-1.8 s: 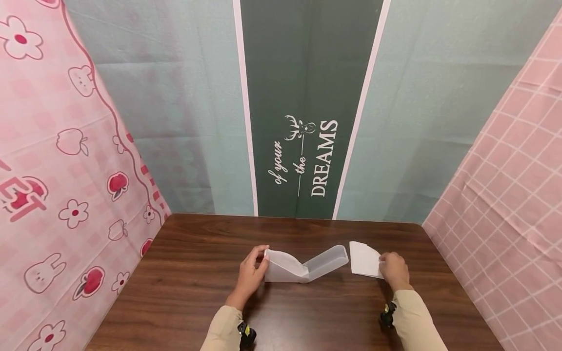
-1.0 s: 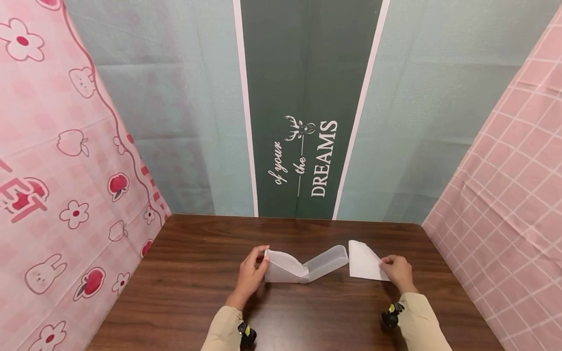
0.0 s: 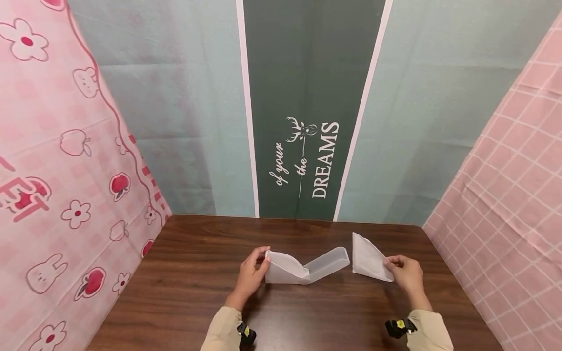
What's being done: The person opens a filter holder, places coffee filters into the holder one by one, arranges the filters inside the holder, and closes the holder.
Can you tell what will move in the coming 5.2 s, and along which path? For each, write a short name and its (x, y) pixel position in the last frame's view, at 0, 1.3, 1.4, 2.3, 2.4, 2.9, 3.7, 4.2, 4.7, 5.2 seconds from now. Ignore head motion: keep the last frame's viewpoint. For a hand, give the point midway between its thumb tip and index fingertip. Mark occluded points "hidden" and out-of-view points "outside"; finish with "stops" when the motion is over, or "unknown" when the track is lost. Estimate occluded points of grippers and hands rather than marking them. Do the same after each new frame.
white fan-shaped paper coffee filter: (368, 258) (357, 240) (356, 240) (336, 236) (333, 236) (320, 238) (308, 242) (305, 244) (302, 246) (299, 248)
right hand: (395, 265) (387, 250) (385, 248) (365, 244) (361, 244) (347, 246) (335, 250) (332, 252) (329, 252) (326, 255)

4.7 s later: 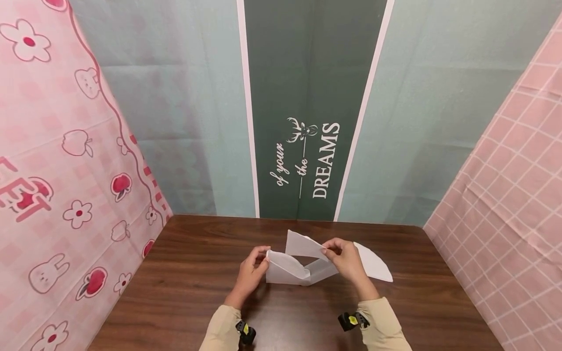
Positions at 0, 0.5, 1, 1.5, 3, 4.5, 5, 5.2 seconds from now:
white fan-shaped paper coffee filter: (303, 247) (299, 249) (298, 249) (293, 254) (287, 259) stops
right hand: (329, 253) (326, 255) (324, 256) (319, 260) (313, 264) (307, 271) stops

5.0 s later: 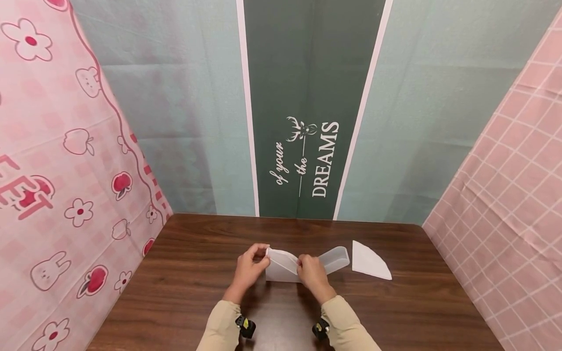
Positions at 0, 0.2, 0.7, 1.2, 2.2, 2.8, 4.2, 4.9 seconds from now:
right hand: (305, 270) (305, 269) (302, 270) (304, 271) (324, 264) (336, 259) (359, 259) (367, 264)

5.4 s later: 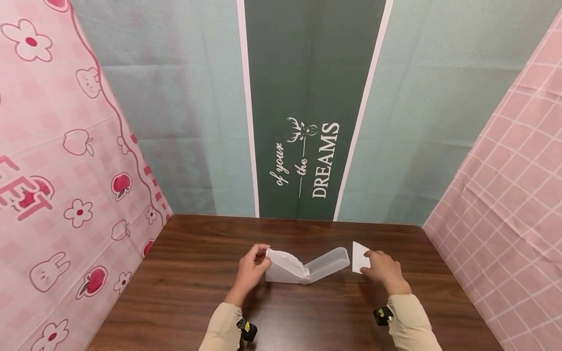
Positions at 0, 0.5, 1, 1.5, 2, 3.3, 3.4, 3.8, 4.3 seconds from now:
white fan-shaped paper coffee filter: (360, 258) (360, 258) (360, 258) (360, 258) (366, 261) (368, 262) (368, 262) (367, 256) (367, 243)
right hand: (372, 266) (378, 268) (389, 271) (394, 271) (391, 274) (399, 274) (399, 275) (399, 271) (398, 258)

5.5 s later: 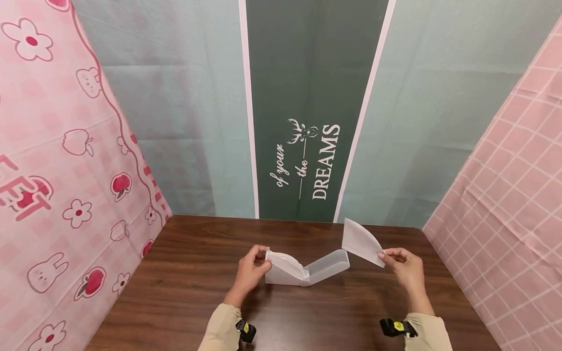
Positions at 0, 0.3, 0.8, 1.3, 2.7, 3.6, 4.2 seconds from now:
white fan-shaped paper coffee filter: (361, 243) (356, 240) (345, 239) (328, 246) (300, 251) (291, 252) (288, 261)
right hand: (390, 256) (385, 254) (374, 252) (357, 253) (329, 258) (319, 261) (315, 263)

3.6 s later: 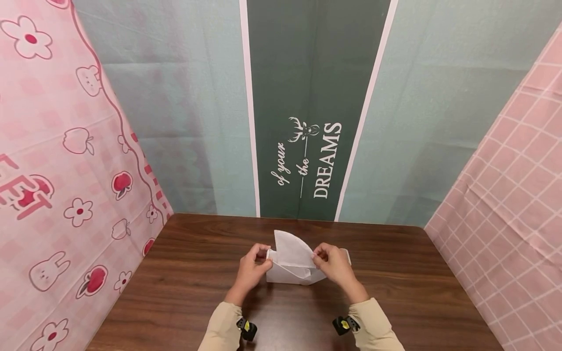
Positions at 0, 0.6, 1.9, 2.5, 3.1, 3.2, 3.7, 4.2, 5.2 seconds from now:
white fan-shaped paper coffee filter: (292, 251) (289, 259) stops
left hand: (275, 257) (275, 258) (275, 259) (275, 258) (275, 257) (275, 257) (275, 257) (272, 265) (271, 268)
right hand: (320, 260) (316, 262) (311, 266) (310, 266) (307, 273) (307, 272) (307, 272) (307, 276) (330, 270)

